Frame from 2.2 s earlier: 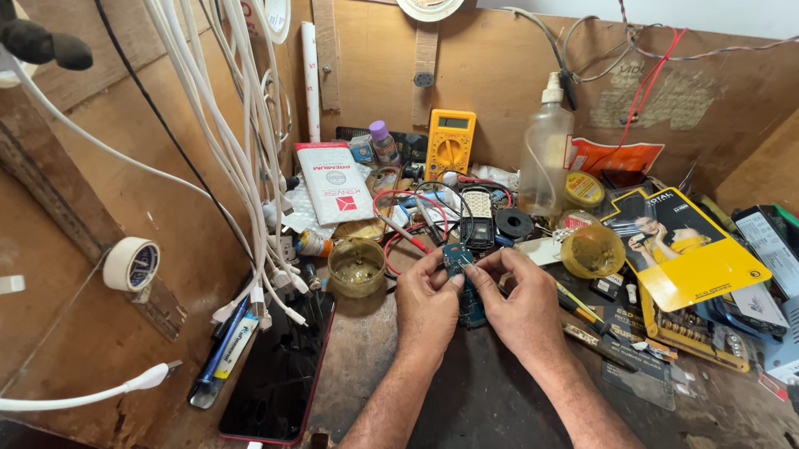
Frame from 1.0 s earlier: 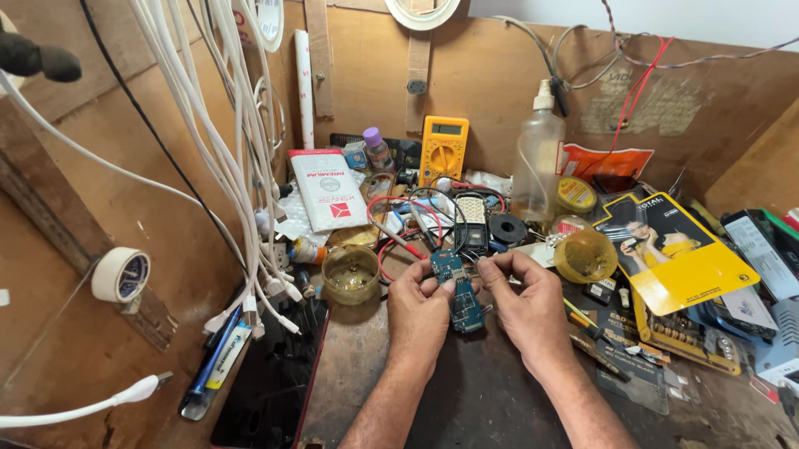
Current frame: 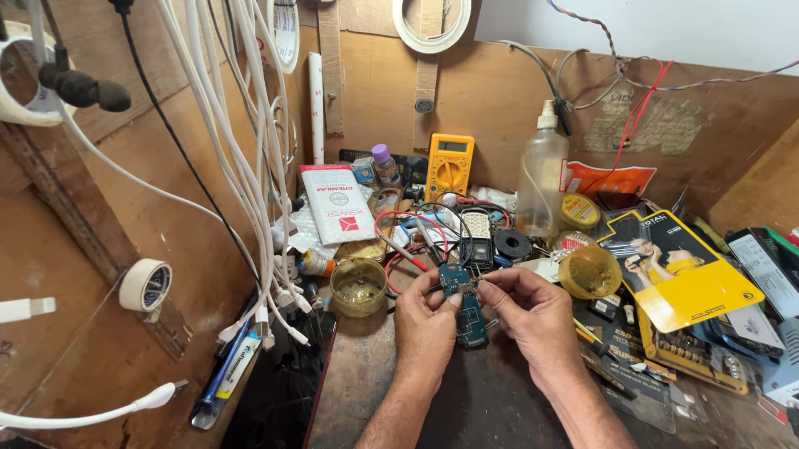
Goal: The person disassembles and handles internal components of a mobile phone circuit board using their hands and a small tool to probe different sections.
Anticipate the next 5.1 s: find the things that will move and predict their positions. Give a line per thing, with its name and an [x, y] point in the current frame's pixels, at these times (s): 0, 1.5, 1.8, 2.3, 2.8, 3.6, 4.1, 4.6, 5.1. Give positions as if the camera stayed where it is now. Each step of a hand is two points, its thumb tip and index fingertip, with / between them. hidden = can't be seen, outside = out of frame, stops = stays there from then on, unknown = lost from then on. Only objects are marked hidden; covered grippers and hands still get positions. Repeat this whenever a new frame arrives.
right hand: [485, 288]/[481, 284] [479, 292]/[474, 284] [483, 287]/[473, 282] [471, 298]/[468, 285] [476, 293]/[471, 287] [496, 281]/[478, 288] [473, 293]/[476, 282] [467, 295]/[469, 284] [467, 299]/[466, 285]

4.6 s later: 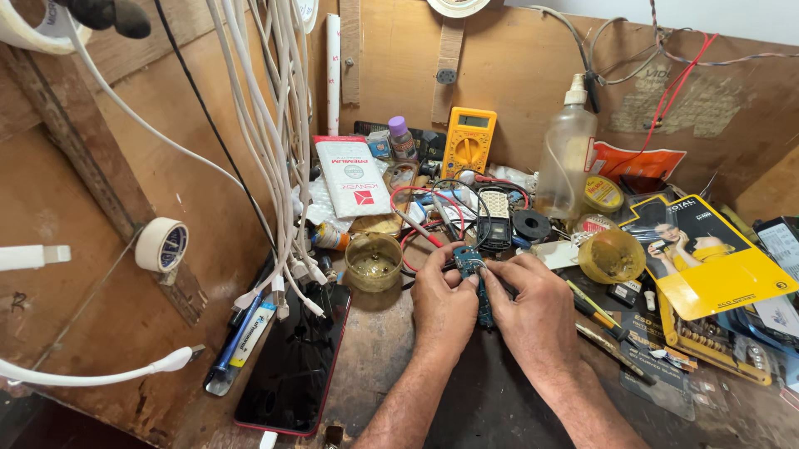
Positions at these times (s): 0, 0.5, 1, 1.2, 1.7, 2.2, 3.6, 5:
blue-green phone circuit board: [476, 284] [477, 288] [479, 289] [479, 289] [481, 292] [484, 297] [487, 299] [467, 328]
left hand: [473, 276]/[463, 247] [474, 280]/[471, 247] [475, 281]/[473, 246] [475, 281]/[474, 245] [477, 285]/[477, 249] [482, 289]/[484, 252] [486, 291]/[489, 252] [459, 230]/[431, 206]
right hand: [485, 275]/[488, 265] [485, 280]/[484, 265] [491, 276]/[490, 264] [489, 276]/[488, 265] [490, 280]/[490, 268] [500, 284]/[498, 270] [509, 288]/[507, 270] [526, 302]/[526, 287]

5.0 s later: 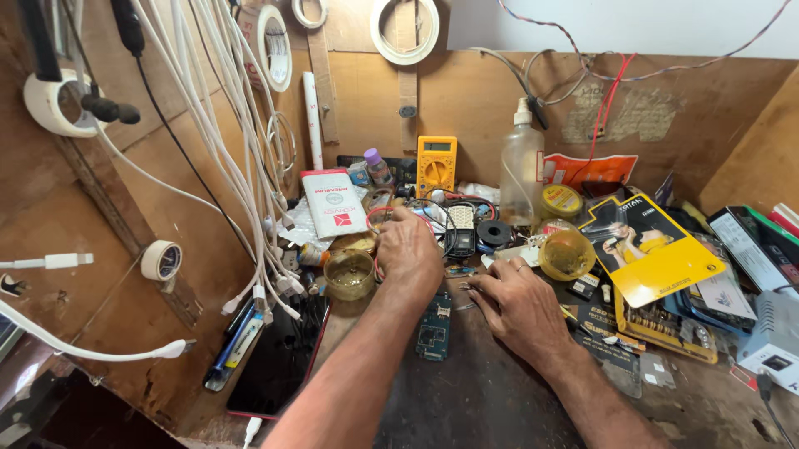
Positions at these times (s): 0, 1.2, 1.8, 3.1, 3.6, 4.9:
red multimeter probe: hidden [434, 254] [377, 271] [454, 269] [456, 265] [450, 274]
black multimeter probe: hidden [461, 245] [483, 264] [468, 261] [469, 251] [456, 265]
left hand: [421, 239]/[395, 220] [455, 256]/[418, 235] [391, 278]/[381, 262] [437, 301]/[430, 263] [430, 188]/[434, 185] [441, 174]/[440, 175]
right hand: [473, 295]/[473, 283] [460, 275]/[447, 277] [462, 282]/[457, 273] [454, 287]/[451, 285] [455, 275]/[460, 288] [449, 277]/[463, 295]

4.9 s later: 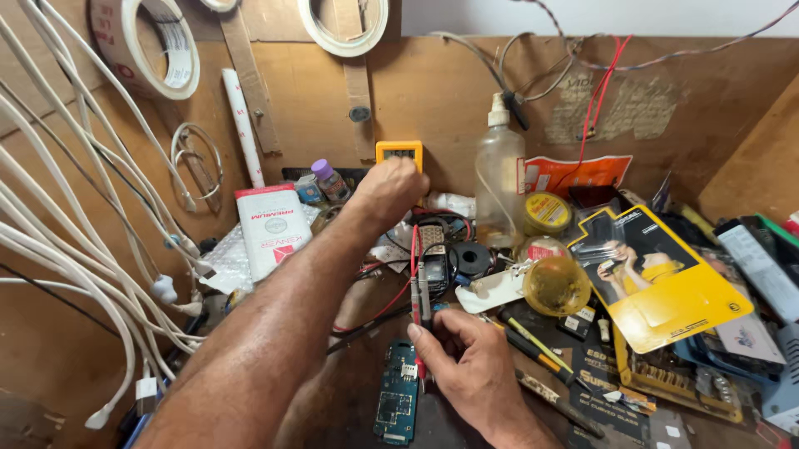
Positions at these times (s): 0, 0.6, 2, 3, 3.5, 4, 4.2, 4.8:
red multimeter probe: [416, 327] [416, 325] [318, 340] [328, 340] [333, 346] stops
black multimeter probe: [426, 306] [425, 304] [452, 325] [438, 341] [441, 344] stops
left hand: [407, 188]/[406, 188] [406, 184]/[390, 183] [339, 351]/[326, 332] [350, 354]/[340, 334] [351, 359]/[340, 343] [352, 353]/[344, 332] [354, 353]/[345, 329] [353, 355]/[345, 338]
right hand: [414, 331]/[433, 352] [415, 334]/[434, 351] [421, 353]/[416, 340] [410, 365]/[412, 355] stops

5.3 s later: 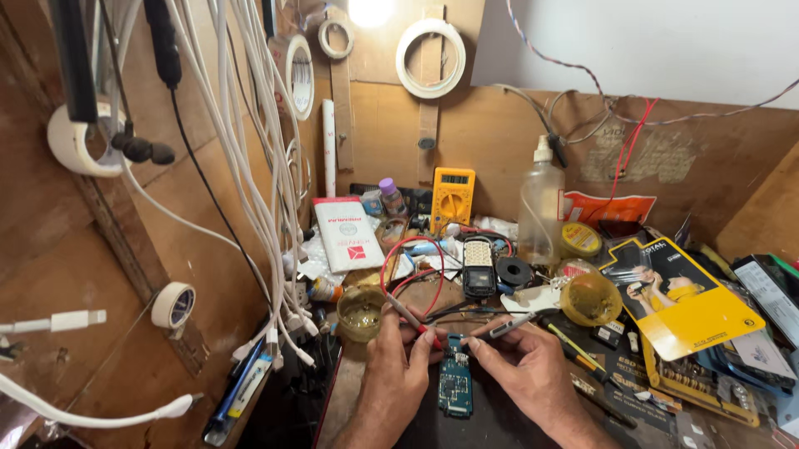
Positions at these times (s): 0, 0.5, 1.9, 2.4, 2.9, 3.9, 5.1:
blue-green phone circuit board: [456, 377] [456, 377] [456, 377] [456, 377] [456, 377] [456, 377] [458, 343]
red multimeter probe: [413, 322] [413, 322] [411, 319] [409, 319] [410, 318] [403, 256] [397, 279]
black multimeter probe: [503, 329] [504, 329] [502, 326] [503, 325] [504, 326] [405, 246] [408, 266]
left hand: [429, 332]/[420, 318] [427, 337]/[419, 326] [428, 335]/[419, 320] [427, 335]/[418, 320] [427, 336]/[418, 319] [431, 253]/[409, 261] [448, 335]/[446, 324]
right hand: [475, 345]/[475, 340] [472, 354]/[475, 346] [470, 350]/[472, 344] [473, 346]/[471, 342] [470, 349]/[472, 344] [483, 328]/[484, 310] [488, 325]/[484, 317]

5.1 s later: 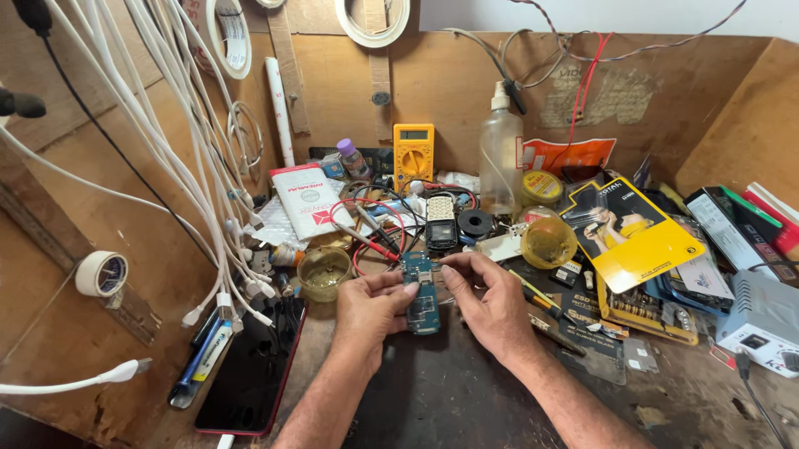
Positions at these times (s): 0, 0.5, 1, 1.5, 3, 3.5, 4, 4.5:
blue-green phone circuit board: [421, 293] [408, 280] [378, 283] [365, 282] [367, 249] [373, 249] [367, 248] [357, 239]
phone front cover with white keypad: [441, 222] [441, 222] [441, 222] [441, 222] [441, 222] [437, 211] [438, 215] [444, 301]
left hand: [411, 286]/[409, 276] [397, 275]/[399, 267] [376, 278]/[368, 263] [360, 279]/[352, 263] [378, 243]/[371, 239] [382, 245]/[372, 239] [378, 241]/[370, 236] [367, 233]/[362, 230]
right hand: [446, 272]/[443, 265] [447, 267]/[447, 255] [485, 256]/[489, 254] [397, 313]/[397, 297] [450, 243]/[457, 240] [417, 236]/[454, 216] [434, 240]/[465, 222] [456, 335]/[468, 296]

